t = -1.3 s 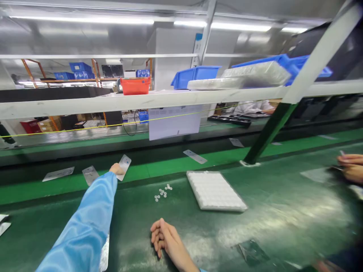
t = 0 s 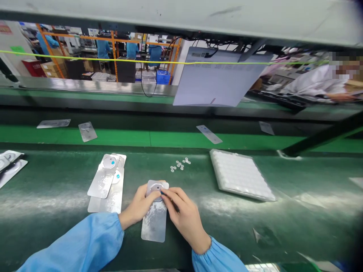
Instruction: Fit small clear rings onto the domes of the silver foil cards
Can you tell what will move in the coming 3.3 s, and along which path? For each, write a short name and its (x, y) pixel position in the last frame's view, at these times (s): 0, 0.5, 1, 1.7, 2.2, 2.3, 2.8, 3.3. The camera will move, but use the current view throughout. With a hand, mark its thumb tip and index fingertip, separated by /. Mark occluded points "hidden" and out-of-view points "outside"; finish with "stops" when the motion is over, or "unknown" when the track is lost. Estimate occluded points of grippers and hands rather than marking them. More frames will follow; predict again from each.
silver foil card with dome: (155, 212) (155, 213) (157, 211) (156, 211) (159, 208) (158, 209) (158, 215) (160, 219)
left hand: (162, 192)/(166, 185) (161, 190)/(166, 186) (162, 188)/(164, 182) (160, 187)/(162, 181) (157, 185)/(149, 167) (158, 188)/(161, 176) (169, 203)/(172, 199) (169, 206)/(171, 190)
right hand: (166, 197)/(158, 191) (175, 192)/(173, 197) (276, 237)/(275, 229) (176, 242)/(171, 224) (181, 239)/(179, 246) (179, 218)/(176, 225) (171, 199)/(169, 207) (170, 202)/(169, 208)

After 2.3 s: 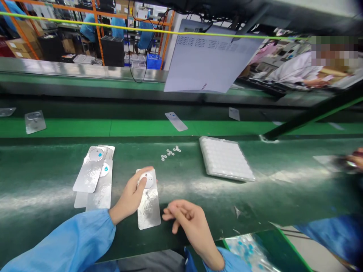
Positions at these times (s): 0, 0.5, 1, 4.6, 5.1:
silver foil card with dome: (148, 199) (147, 204) (148, 208) (67, 125) (67, 125)
silver foil card with dome: (176, 121) (176, 121) (176, 121) (176, 121) (122, 116)
left hand: (148, 178)/(151, 167) (160, 192)/(162, 189) (159, 195)/(162, 180) unknown
right hand: (169, 206)/(166, 212) (161, 189)/(159, 197) (161, 192)/(160, 197) unknown

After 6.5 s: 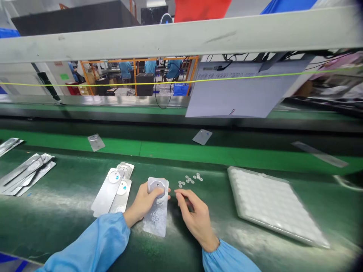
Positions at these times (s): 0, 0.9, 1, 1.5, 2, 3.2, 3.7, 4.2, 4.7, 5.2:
silver foil card with dome: (156, 207) (159, 215) (159, 214) (159, 213) (159, 213) (157, 215) (157, 216) (157, 215) (157, 213) (155, 210)
small clear ring: hidden hidden hidden hidden (197, 175) (169, 199) (169, 201) (167, 199) (167, 197) hidden
left hand: (166, 189)/(165, 183) (164, 193)/(169, 186) (164, 193)/(168, 185) (164, 191)/(167, 184) (164, 192)/(168, 185) (172, 201)/(172, 199) (174, 206)/(174, 200) (175, 210)/(165, 179) (174, 210)/(154, 173) (165, 191)/(157, 175)
right hand: (174, 196)/(170, 196) (174, 192)/(174, 198) (203, 206)/(199, 211) (271, 238)/(261, 228) (198, 178)/(196, 182) (170, 200)/(169, 206) (169, 198)/(172, 210) (166, 198)/(168, 206) (167, 196)/(169, 205) (164, 202)/(168, 214)

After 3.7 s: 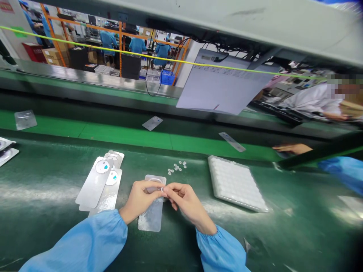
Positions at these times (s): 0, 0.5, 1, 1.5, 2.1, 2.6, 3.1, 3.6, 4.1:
silver foil card with dome: (151, 204) (151, 203) (153, 202) (151, 199) (119, 120) stops
silver foil card with dome: (153, 123) (153, 123) (153, 123) (153, 123) (135, 116) (143, 140) (161, 196) (157, 201) (155, 203)
small blue protective film: hidden hidden hidden hidden hidden hidden (148, 174) (151, 181) (154, 187)
left hand: (166, 193)/(166, 187) (168, 197)/(158, 168) (168, 197)/(146, 162) (159, 180)/(149, 164) (135, 126)/(133, 119) unknown
right hand: (164, 187)/(164, 196) (160, 186)/(160, 193) (160, 184)/(161, 192) (158, 190)/(159, 201) (165, 151)/(169, 165) (164, 170)/(159, 178) (148, 197)/(149, 210) (160, 187)/(152, 181) (158, 187)/(154, 187)

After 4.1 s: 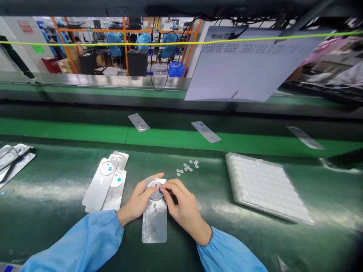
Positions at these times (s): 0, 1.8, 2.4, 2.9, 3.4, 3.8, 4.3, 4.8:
silver foil card with dome: (155, 211) (157, 212) (156, 209) (162, 211) (155, 212) (154, 209) (160, 217) (158, 216)
small clear ring: hidden hidden hidden hidden (177, 182) (175, 188) (172, 198) (170, 201)
left hand: (158, 187)/(162, 175) (159, 182)/(157, 170) (160, 183)/(160, 171) (163, 184)/(160, 168) (160, 185)/(159, 170) (160, 185)/(158, 168) (172, 204)/(174, 195) (170, 202)/(177, 200)
right hand: (164, 190)/(159, 190) (292, 261)/(287, 252) (257, 247)/(251, 240) outside (179, 189)/(172, 184) outside (174, 198)/(171, 203) (170, 203)/(170, 208)

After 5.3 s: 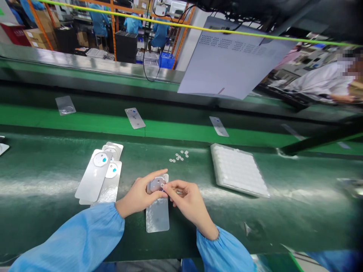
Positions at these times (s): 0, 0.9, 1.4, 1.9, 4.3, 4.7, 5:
silver foil card with dome: (157, 204) (152, 196) (127, 114) stops
silver foil card with dome: (135, 118) (135, 118) (116, 114) (123, 106) (151, 195) stops
left hand: (167, 195)/(166, 172) (160, 174)/(152, 159) (124, 119)/(109, 110) (132, 112)/(129, 113) (153, 176)/(154, 164) stops
right hand: (162, 185)/(163, 192) (157, 197)/(160, 203) (150, 148)/(152, 154) (153, 164)/(147, 162) (203, 173)/(195, 169) (186, 191)/(180, 184) unknown

